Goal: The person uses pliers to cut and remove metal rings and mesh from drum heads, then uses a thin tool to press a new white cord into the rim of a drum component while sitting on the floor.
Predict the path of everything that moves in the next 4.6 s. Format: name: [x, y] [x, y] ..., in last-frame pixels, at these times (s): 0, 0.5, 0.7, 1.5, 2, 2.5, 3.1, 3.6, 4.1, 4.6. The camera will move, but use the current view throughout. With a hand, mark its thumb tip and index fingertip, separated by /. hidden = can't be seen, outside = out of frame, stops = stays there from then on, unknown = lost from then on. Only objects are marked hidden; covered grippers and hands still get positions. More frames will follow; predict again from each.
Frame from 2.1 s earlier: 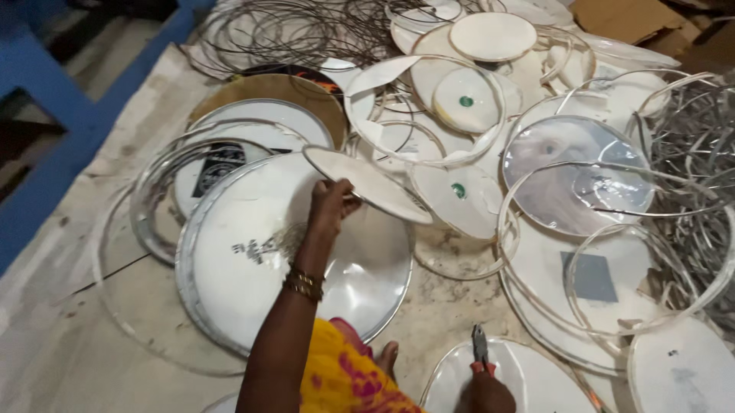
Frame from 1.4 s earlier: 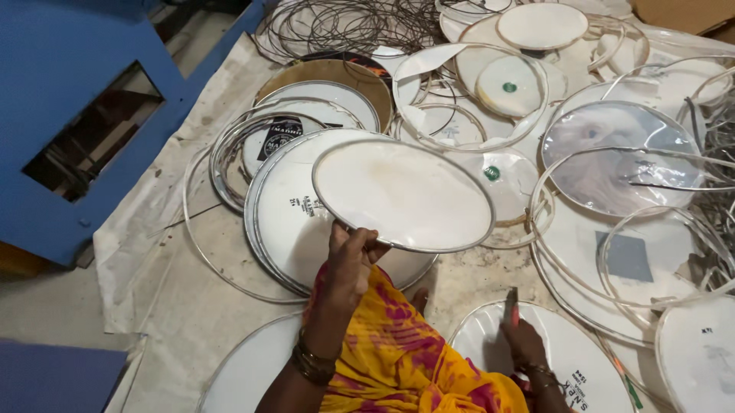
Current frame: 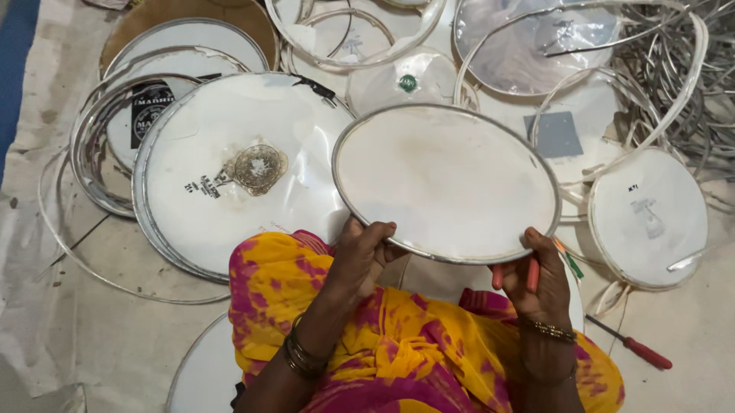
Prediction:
white drum head with metal rim: [447, 184] [433, 188] [433, 185] [429, 175] [359, 144] [355, 141] [357, 139] [360, 142] [362, 140] [367, 135]
red-handled pliers: [517, 273] [512, 268] [510, 270] [504, 295] [482, 269] [457, 286] [448, 286] [439, 289] stops
left hand: [390, 223]/[393, 211] [394, 223]/[394, 206] [387, 218]/[392, 211] [330, 183]/[347, 186] [279, 185]/[291, 182] [279, 188]/[292, 185] [286, 190]/[301, 195] [294, 188]/[308, 200] [294, 188]/[309, 195] [295, 187]/[309, 201]
right hand: [532, 232]/[511, 231] [523, 227]/[503, 223] [514, 233]/[499, 228] [514, 256]/[498, 262] [484, 298]/[478, 299] [470, 313]/[464, 324] [459, 305]/[444, 302] [441, 313]/[431, 299] [437, 314]/[430, 309] [431, 310]/[430, 309]

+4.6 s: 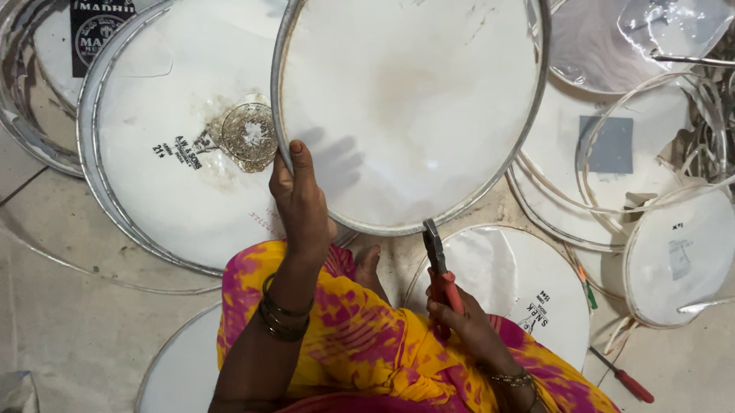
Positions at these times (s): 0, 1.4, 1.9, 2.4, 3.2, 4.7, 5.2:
white drum head with metal rim: [410, 85] [371, 96] [377, 102] [413, 87] [376, 89] [543, 81] [564, 101]
red-handled pliers: [440, 276] [448, 271] [442, 272] [430, 266] [427, 262] [469, 200] [477, 202]
left hand: [296, 143]/[311, 162] [279, 136]/[283, 126] [283, 138]/[292, 131] [306, 140]/[319, 146] [252, 3]/[251, 14] [385, 63]/[407, 52] [408, 95]/[410, 98]
right hand: [431, 305]/[428, 298] [464, 310]/[445, 288] [455, 309]/[431, 271] [425, 299]/[417, 278] [425, 289]/[430, 271] [453, 220]/[453, 229] [458, 229]/[459, 236]

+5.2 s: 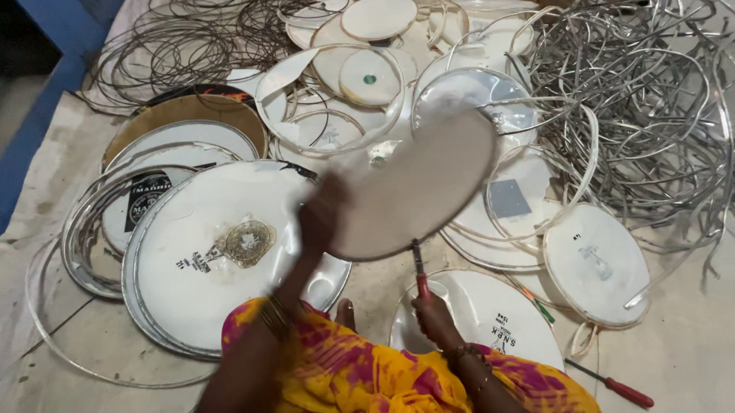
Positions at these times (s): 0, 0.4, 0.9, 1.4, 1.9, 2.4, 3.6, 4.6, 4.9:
white drum head with metal rim: [410, 187] [371, 230] [376, 217] [373, 145] [322, 162] [326, 258] [395, 288] [400, 273] [394, 287]
red-handled pliers: [420, 279] [371, 325] [412, 304] [412, 269] [426, 279] [442, 302] [494, 284] [486, 271] [480, 295]
left hand: [329, 204]/[333, 208] [313, 239]/[320, 248] [316, 216]/[324, 224] [261, 151]/[272, 157] [220, 174]/[226, 183] [347, 251]/[330, 206] [399, 254]/[390, 244] [402, 227]/[387, 225] [389, 245]/[381, 236]
right hand: [415, 305]/[418, 311] [382, 343]/[381, 321] [407, 320]/[412, 311] [405, 292]/[408, 295] [424, 311]/[426, 297] [468, 320]/[462, 289] [554, 313]/[514, 275] [516, 312]/[497, 267] [521, 344]/[476, 297]

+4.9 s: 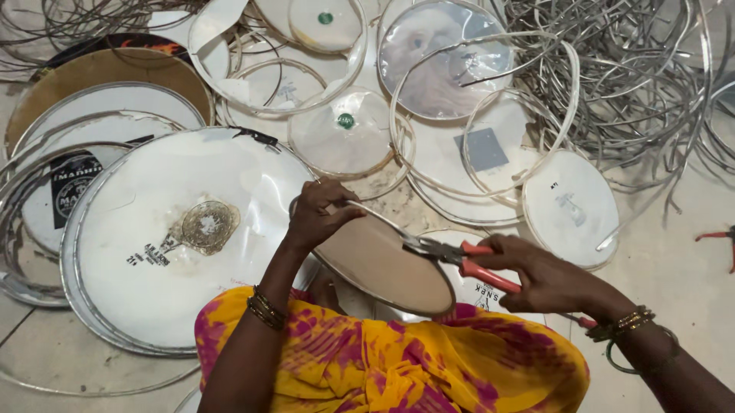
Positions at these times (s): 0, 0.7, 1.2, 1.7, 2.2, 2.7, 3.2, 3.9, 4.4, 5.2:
white drum head with metal rim: [373, 258] [360, 237] [363, 240] [368, 247] [357, 245] [356, 245] [353, 242] [337, 250] [349, 254] [376, 253]
red-handled pliers: [464, 258] [491, 231] [473, 235] [466, 238] [427, 243] [423, 239] [423, 233] [405, 244] [434, 230] [472, 223]
left hand: [364, 214]/[354, 205] [318, 197]/[312, 193] [339, 199]/[327, 197] [354, 209]/[344, 204] [314, 204]/[308, 200] [313, 200]/[304, 197] [305, 207]/[298, 205] [283, 218]/[278, 214] [297, 222]/[293, 222] [320, 235]/[326, 224]
right hand: [507, 304]/[460, 261] [482, 275]/[465, 229] [507, 269]/[474, 235] [486, 255]/[490, 235] [456, 286]/[449, 260] [441, 282]/[444, 258] [449, 274]/[436, 249] [410, 268]/[415, 261] [458, 244]/[454, 240] [503, 226]/[494, 223]

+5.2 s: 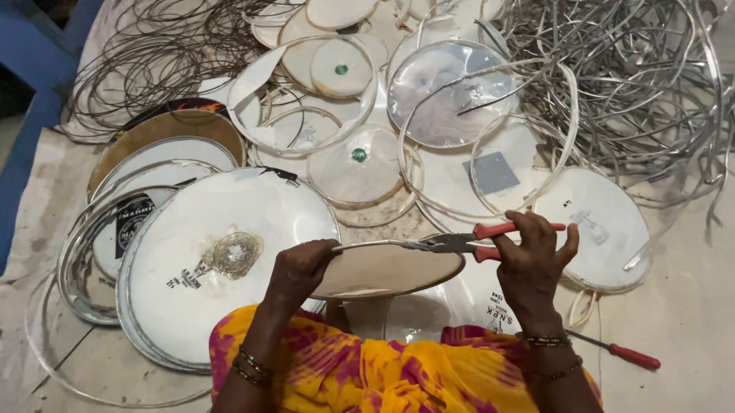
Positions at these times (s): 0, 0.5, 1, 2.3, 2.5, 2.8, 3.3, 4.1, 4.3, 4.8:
white drum head with metal rim: [382, 271] [390, 274] [384, 266] [375, 237] [357, 213] [323, 191] [363, 208] [330, 254] [316, 217] [325, 174]
red-handled pliers: [475, 242] [488, 224] [473, 210] [530, 171] [548, 174] [474, 213] [397, 240] [387, 302] [414, 303] [385, 336]
left hand: [331, 255]/[336, 244] [341, 261]/[348, 247] [337, 257]/[340, 247] [327, 250]/[327, 242] [310, 246]/[309, 238] [306, 242]/[306, 237] [390, 273]/[365, 243] [301, 226]/[283, 207] [292, 209]/[265, 184] [291, 210]/[254, 172]
right hand: [506, 244]/[497, 241] [527, 202]/[514, 189] [515, 204]/[503, 192] [555, 210]/[535, 169] [540, 225]/[532, 188] [463, 242]/[462, 227] [378, 259]/[387, 259] [383, 331]/[381, 310] [416, 346]/[403, 332] [422, 372]/[403, 375]

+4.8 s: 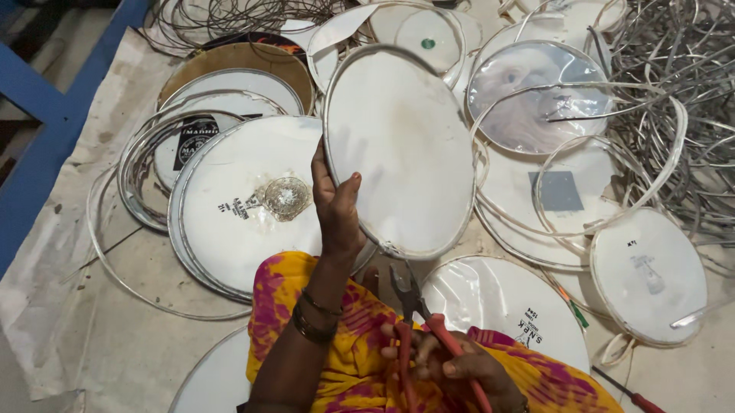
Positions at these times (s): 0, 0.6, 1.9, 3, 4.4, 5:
white drum head with metal rim: [399, 153] [408, 161] [415, 210] [418, 204] [433, 240] [402, 239]
red-handled pliers: [419, 324] [405, 312] [436, 296] [428, 289] [457, 298] [471, 283]
left hand: [357, 179]/[330, 133] [378, 187]/[359, 141] [446, 152]/[438, 115] [434, 157]/[423, 140] [466, 168]/[451, 173] [448, 213]/[417, 200]
right hand: [450, 368]/[428, 365] [421, 344]/[394, 313] [434, 315]/[415, 293] [428, 290]/[415, 283] [474, 295]/[441, 285] [486, 279]/[462, 278]

